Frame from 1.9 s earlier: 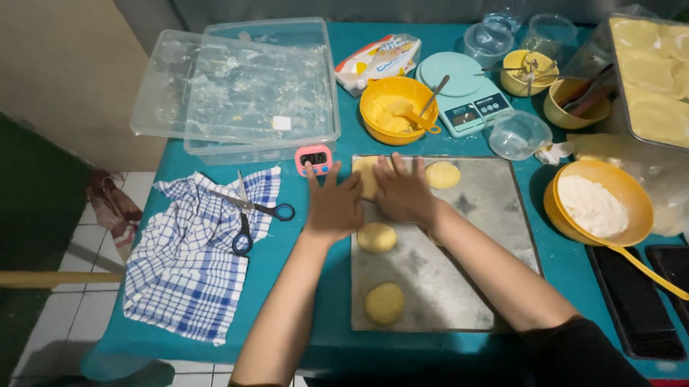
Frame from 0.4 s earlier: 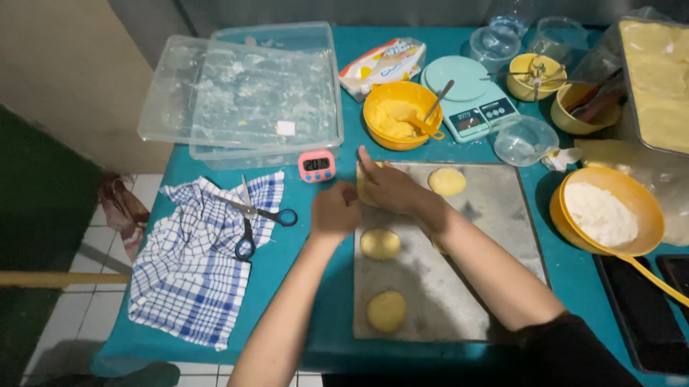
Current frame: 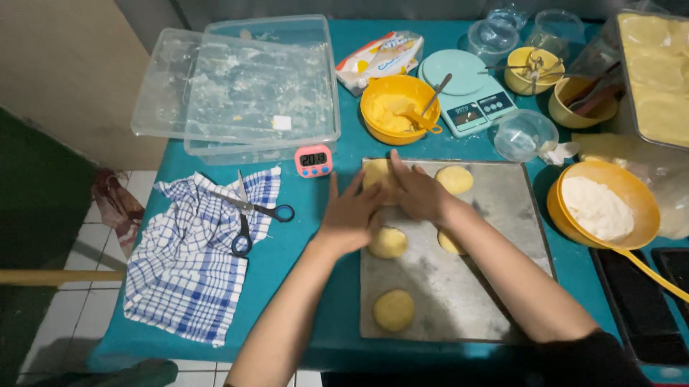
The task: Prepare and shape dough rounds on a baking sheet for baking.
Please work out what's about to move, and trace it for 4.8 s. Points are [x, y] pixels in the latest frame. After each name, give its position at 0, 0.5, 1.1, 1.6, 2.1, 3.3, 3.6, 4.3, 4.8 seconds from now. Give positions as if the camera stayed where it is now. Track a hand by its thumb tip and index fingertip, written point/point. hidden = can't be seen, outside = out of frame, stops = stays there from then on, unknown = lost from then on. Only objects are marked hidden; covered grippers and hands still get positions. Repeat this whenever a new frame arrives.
yellow dough round: [379, 180] [384, 185] [372, 186] [368, 186] [371, 192] [363, 189] [366, 191] stops
left hand: [377, 212]/[382, 186] [363, 194]/[364, 177] [364, 210]/[364, 185] [367, 226]/[366, 204] [360, 209]/[356, 184] [326, 186]/[330, 166] [325, 185]/[330, 165] [352, 202]/[352, 178] [346, 207]/[350, 189]
right hand: [394, 196]/[393, 156] [515, 246]/[535, 208] [420, 234]/[420, 193] [374, 211]/[382, 187] [393, 207]/[395, 175] [336, 220]/[349, 190] [340, 203]/[345, 176] [370, 212]/[375, 186] [353, 229]/[353, 199]

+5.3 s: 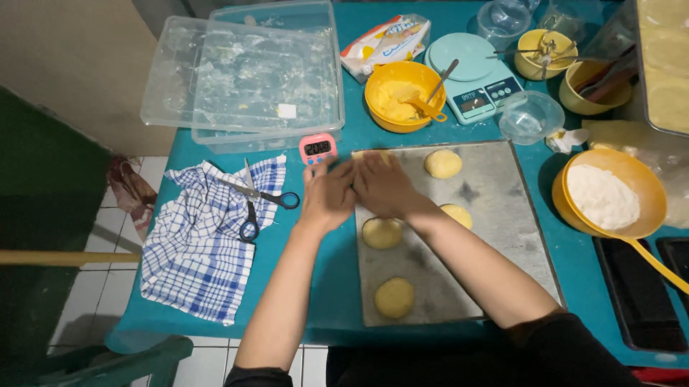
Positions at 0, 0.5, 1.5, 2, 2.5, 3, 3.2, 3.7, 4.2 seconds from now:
clear round plastic tub: [530, 117] [530, 117] [530, 117] [530, 117] [523, 110] [490, 138] [387, 166] [374, 166] [371, 162]
left hand: [349, 190]/[355, 172] [366, 204]/[367, 173] [362, 191]/[364, 167] [363, 190]/[359, 162] [381, 209]/[384, 183] [363, 191]/[364, 166] [347, 175]/[346, 140] [349, 179]/[355, 147] [340, 173]/[349, 147]
right hand: [360, 188]/[359, 163] [385, 207]/[384, 179] [375, 186]/[374, 158] [389, 210]/[386, 180] [508, 125]/[521, 118] [478, 161]/[478, 147] [393, 203]/[386, 182] [376, 199]/[370, 175] [354, 191]/[353, 139]

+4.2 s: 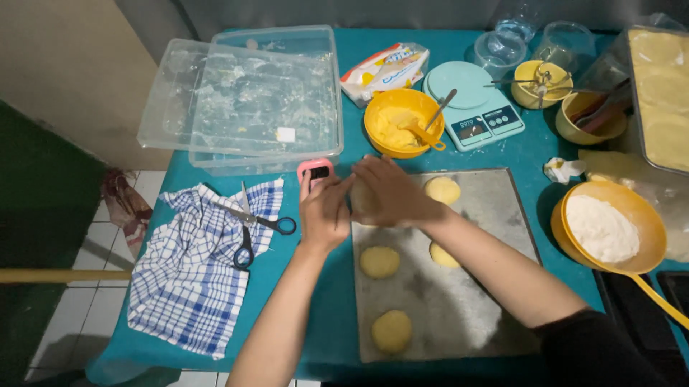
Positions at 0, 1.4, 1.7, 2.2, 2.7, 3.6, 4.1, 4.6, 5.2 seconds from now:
clear round plastic tub: [374, 190] [611, 219] stops
yellow plastic fork: [657, 299] hidden hidden [575, 271] [408, 190] [404, 196] [409, 181] [416, 186] [421, 200]
left hand: [342, 201]/[352, 175] [349, 200]/[356, 179] [347, 194]/[353, 177] [343, 194]/[349, 180] [341, 188]/[347, 174] stops
right hand: [355, 218]/[356, 166] [646, 286]/[651, 277] [640, 276]/[648, 276] [593, 293]/[581, 259] [373, 193]/[369, 181] [385, 196]/[383, 182] [380, 185]/[378, 172] [394, 194]/[392, 179] [399, 208]/[396, 192]

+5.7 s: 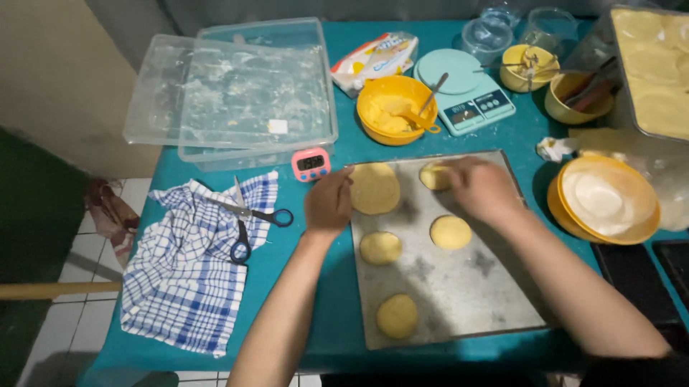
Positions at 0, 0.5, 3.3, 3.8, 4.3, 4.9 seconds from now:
yellow plastic fork: [458, 172] [574, 252] hidden [582, 267] stops
right hand: [444, 180]/[442, 171] [581, 263]/[583, 243] unknown

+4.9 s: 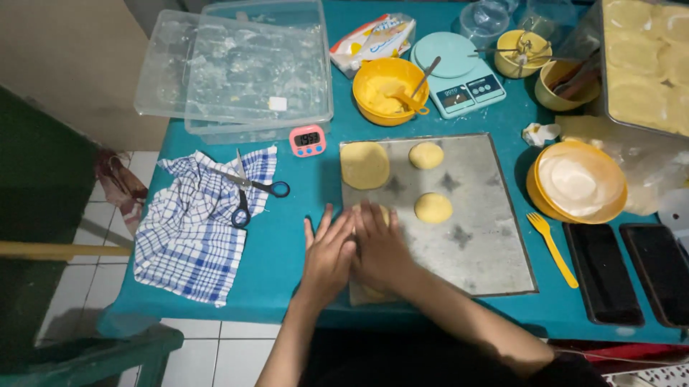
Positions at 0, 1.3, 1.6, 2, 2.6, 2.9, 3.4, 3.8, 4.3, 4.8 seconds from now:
left hand: [352, 241]/[354, 213] [359, 235]/[358, 196] [357, 234]/[354, 198] [368, 259]/[357, 218] [352, 250]/[350, 212] [351, 241]/[346, 203] [362, 263]/[366, 226] [349, 236]/[347, 199] [347, 199]/[344, 192] [355, 195]/[357, 186]
right hand: [348, 248]/[357, 209] [363, 235]/[364, 203] [362, 233]/[362, 200] [361, 240]/[357, 210] [370, 234]/[369, 207] [377, 230]/[374, 201] [386, 252]/[378, 223] [376, 219]/[374, 197] [378, 198]/[381, 195] [383, 200]/[383, 194]

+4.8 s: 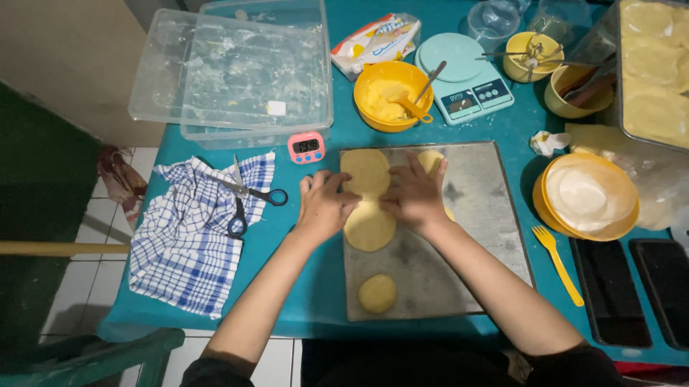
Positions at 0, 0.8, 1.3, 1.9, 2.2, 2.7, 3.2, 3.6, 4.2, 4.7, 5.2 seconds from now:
left hand: [356, 207]/[358, 198] [359, 271]/[354, 234] [386, 279]/[376, 241] [378, 251]/[386, 212] [368, 255]/[373, 216] [343, 225]/[345, 206] [343, 220]/[346, 192] [350, 269]/[355, 233] [385, 265]/[385, 228] [402, 266]/[393, 224] [358, 216]/[365, 188]
right hand: [385, 210]/[386, 204] [377, 277]/[379, 238] [385, 249]/[386, 221] [389, 276]/[385, 243] [388, 255]/[387, 226] [394, 217]/[385, 195] [402, 218]/[383, 194] [382, 278]/[383, 240] [446, 236]/[443, 206] [549, 195]/[562, 202] [562, 212]/[567, 204]

